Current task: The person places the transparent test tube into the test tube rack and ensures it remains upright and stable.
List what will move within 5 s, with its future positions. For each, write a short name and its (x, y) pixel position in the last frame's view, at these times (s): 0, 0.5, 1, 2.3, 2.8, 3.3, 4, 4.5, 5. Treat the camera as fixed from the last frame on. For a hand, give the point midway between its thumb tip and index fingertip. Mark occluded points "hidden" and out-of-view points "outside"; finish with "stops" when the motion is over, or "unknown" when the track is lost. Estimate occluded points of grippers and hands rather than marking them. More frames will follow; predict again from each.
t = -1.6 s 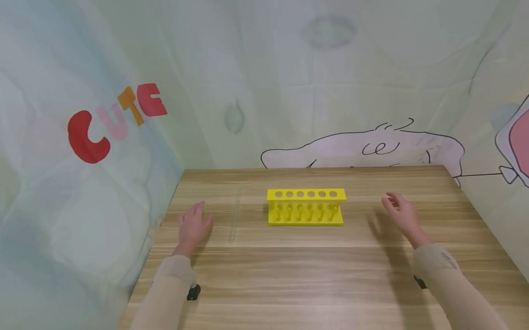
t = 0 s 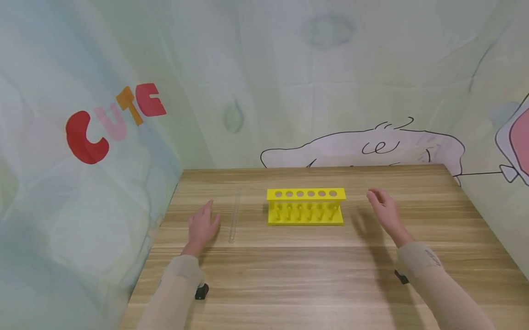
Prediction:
left hand: (207, 206) (209, 206) (212, 208) (218, 206) (218, 206) stops
right hand: (357, 190) (352, 190) (347, 190) (338, 187) (336, 186) (333, 186) (330, 184) stops

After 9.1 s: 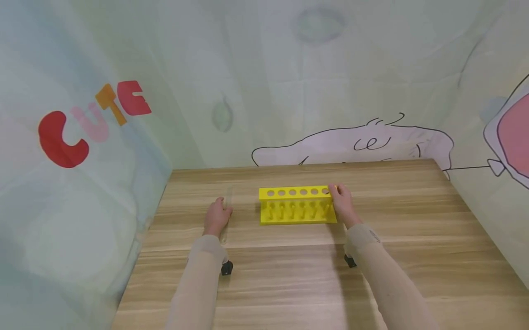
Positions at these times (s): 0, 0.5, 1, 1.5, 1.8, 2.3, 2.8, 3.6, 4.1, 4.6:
transparent test tube: (226, 214) (226, 214) (227, 214) (227, 214) (227, 214) (226, 214) (224, 211) (226, 205) (226, 203) (228, 201)

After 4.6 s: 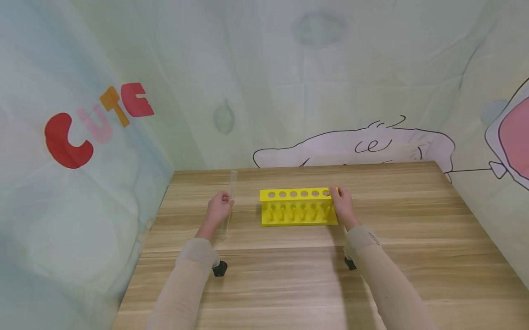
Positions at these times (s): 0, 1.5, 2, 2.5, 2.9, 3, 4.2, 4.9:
transparent test tube: (229, 203) (228, 199) (230, 197) (230, 195) (231, 194) (231, 193) (237, 184) (241, 180)
left hand: (223, 197) (222, 191) (224, 189) (224, 188) (225, 186) (225, 185) (229, 179) (235, 175)

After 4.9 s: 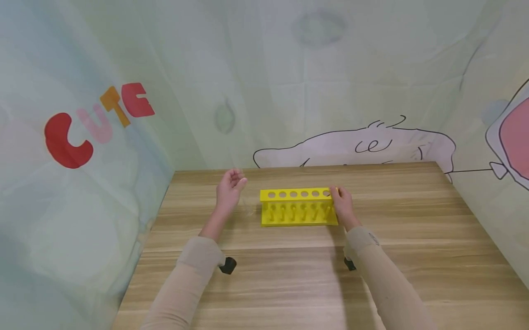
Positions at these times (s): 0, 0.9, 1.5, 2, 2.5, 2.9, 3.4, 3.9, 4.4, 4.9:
transparent test tube: (241, 180) (252, 175) (256, 173) (259, 171) (260, 169) (262, 168) (262, 168) (263, 169) (265, 171) (266, 173)
left hand: (235, 175) (246, 169) (250, 168) (252, 166) (253, 165) (254, 164) (255, 163) (256, 164) (257, 165) (259, 168)

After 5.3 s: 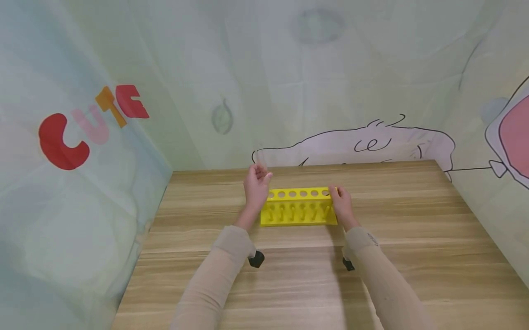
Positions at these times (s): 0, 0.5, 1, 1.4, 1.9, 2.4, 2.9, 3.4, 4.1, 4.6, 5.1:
transparent test tube: (265, 175) (267, 177) (267, 178) (268, 180) (268, 183) (269, 185) (268, 186) (269, 188) (269, 190) stops
left hand: (259, 171) (260, 172) (261, 172) (261, 175) (261, 177) (261, 179) (261, 180) (262, 183) (263, 184) stops

